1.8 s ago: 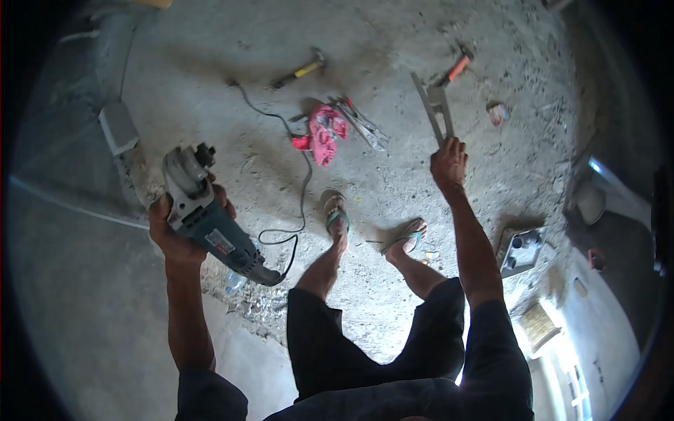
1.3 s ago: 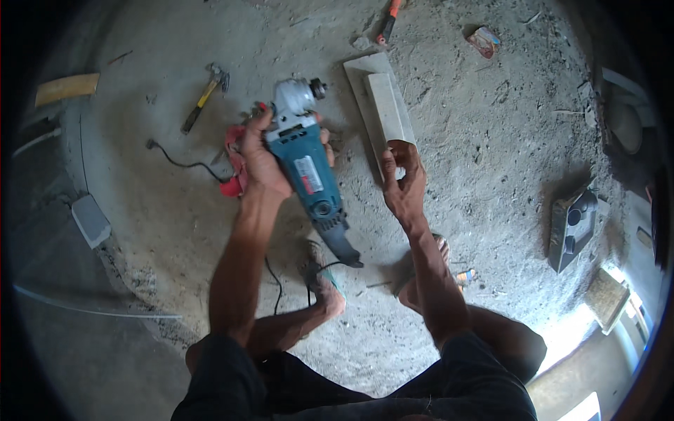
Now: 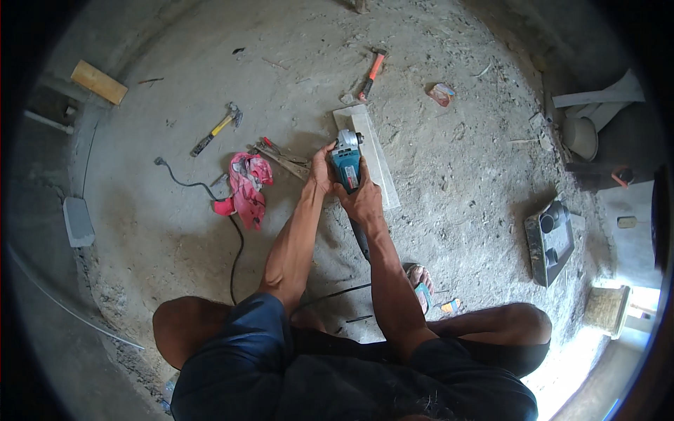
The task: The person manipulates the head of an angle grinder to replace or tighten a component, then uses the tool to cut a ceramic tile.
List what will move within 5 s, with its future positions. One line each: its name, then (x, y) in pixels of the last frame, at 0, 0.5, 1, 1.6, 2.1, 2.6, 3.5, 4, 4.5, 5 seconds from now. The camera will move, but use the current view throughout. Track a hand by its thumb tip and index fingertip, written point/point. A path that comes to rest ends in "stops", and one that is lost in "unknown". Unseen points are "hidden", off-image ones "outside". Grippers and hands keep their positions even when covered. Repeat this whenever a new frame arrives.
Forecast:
pink cloth: (246, 187) (246, 187) (246, 187) (246, 187) (246, 187) (246, 187) (246, 187) (248, 187) (294, 194) (322, 187)
left hand: (331, 141)/(348, 144) (333, 140)/(344, 145) (360, 161)/(331, 143) (357, 159)/(322, 139) (364, 158)/(327, 140) (362, 161)/(329, 144) (359, 147)/(335, 143) (245, 180)/(225, 156) (268, 187)/(267, 181) (354, 201)/(355, 200)
right hand: (338, 186)/(368, 159) (336, 185)/(364, 157) (334, 188)/(362, 159) (343, 194)/(362, 172) (365, 227)/(380, 236) (367, 210)/(388, 223) (343, 193)/(366, 167) (348, 186)/(371, 160) stops

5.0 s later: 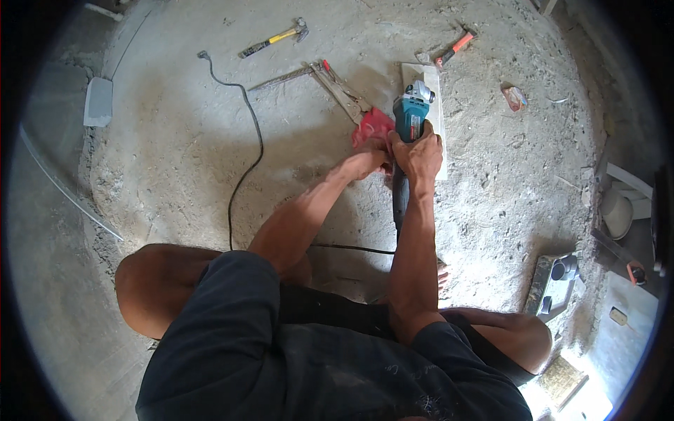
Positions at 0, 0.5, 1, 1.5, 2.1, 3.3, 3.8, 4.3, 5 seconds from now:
gray rectangular plastering float: (430, 116) (430, 116) (441, 118) stops
pink cloth: (373, 129) (389, 127) (383, 143) stops
left hand: (396, 158)/(398, 158) (399, 137)/(411, 150) (422, 147)/(420, 143) (428, 147)/(401, 128) (411, 133)/(398, 128) (405, 89)/(419, 101) (425, 115)/(401, 90) (417, 118)/(398, 87) (428, 117)/(411, 87)
right hand: (395, 137)/(426, 127) (404, 136)/(436, 126) (452, 133)/(459, 127) (438, 139)/(442, 132) (403, 166)/(435, 138) (394, 166)/(430, 136) (387, 163)/(426, 134) (388, 161)/(424, 134) (396, 155)/(430, 135)

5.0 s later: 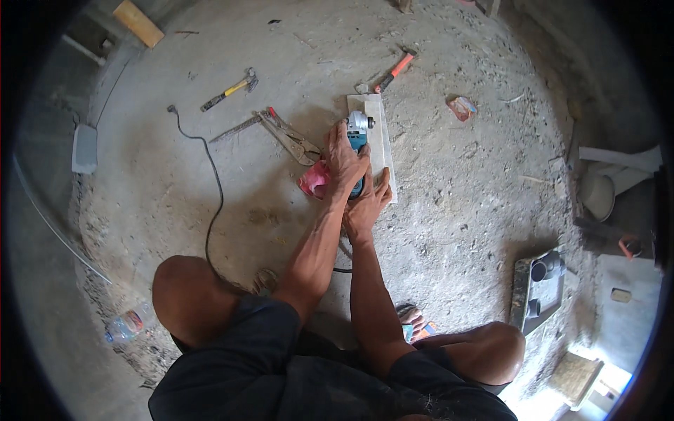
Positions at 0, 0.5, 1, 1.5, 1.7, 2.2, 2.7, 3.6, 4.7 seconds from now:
right hand: (337, 188)/(367, 162) (335, 188)/(365, 161) (334, 188)/(364, 162) (333, 191)/(363, 161) (332, 192)/(363, 162) (332, 193)/(363, 162) (330, 191)/(365, 162) (377, 129)/(374, 110) (373, 129)/(369, 115)

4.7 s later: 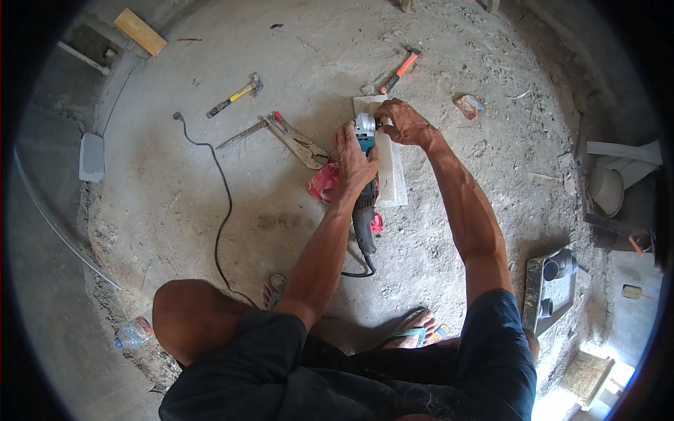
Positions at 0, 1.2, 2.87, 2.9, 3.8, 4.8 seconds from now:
right hand: (383, 129)/(378, 116) (381, 131)/(380, 115) (359, 206)/(402, 184) (359, 206)/(401, 183) (361, 204)/(404, 174) (358, 203)/(405, 173)

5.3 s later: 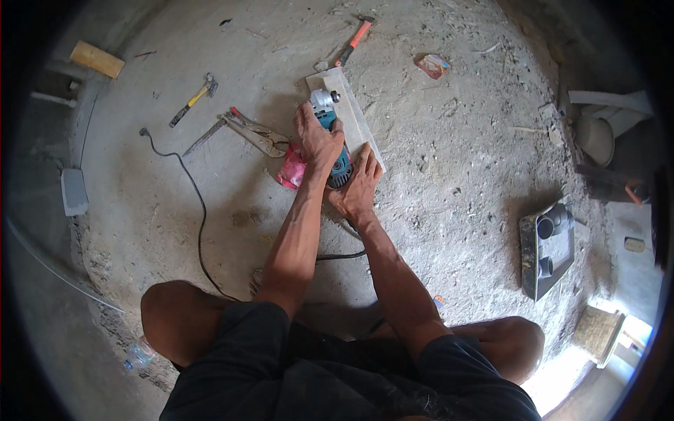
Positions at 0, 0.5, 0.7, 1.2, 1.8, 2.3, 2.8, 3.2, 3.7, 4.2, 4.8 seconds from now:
teal angle grinder: (333, 141) (329, 141) (327, 142) (334, 139) (325, 140) (314, 141) (316, 142) (328, 139) (337, 138) stops

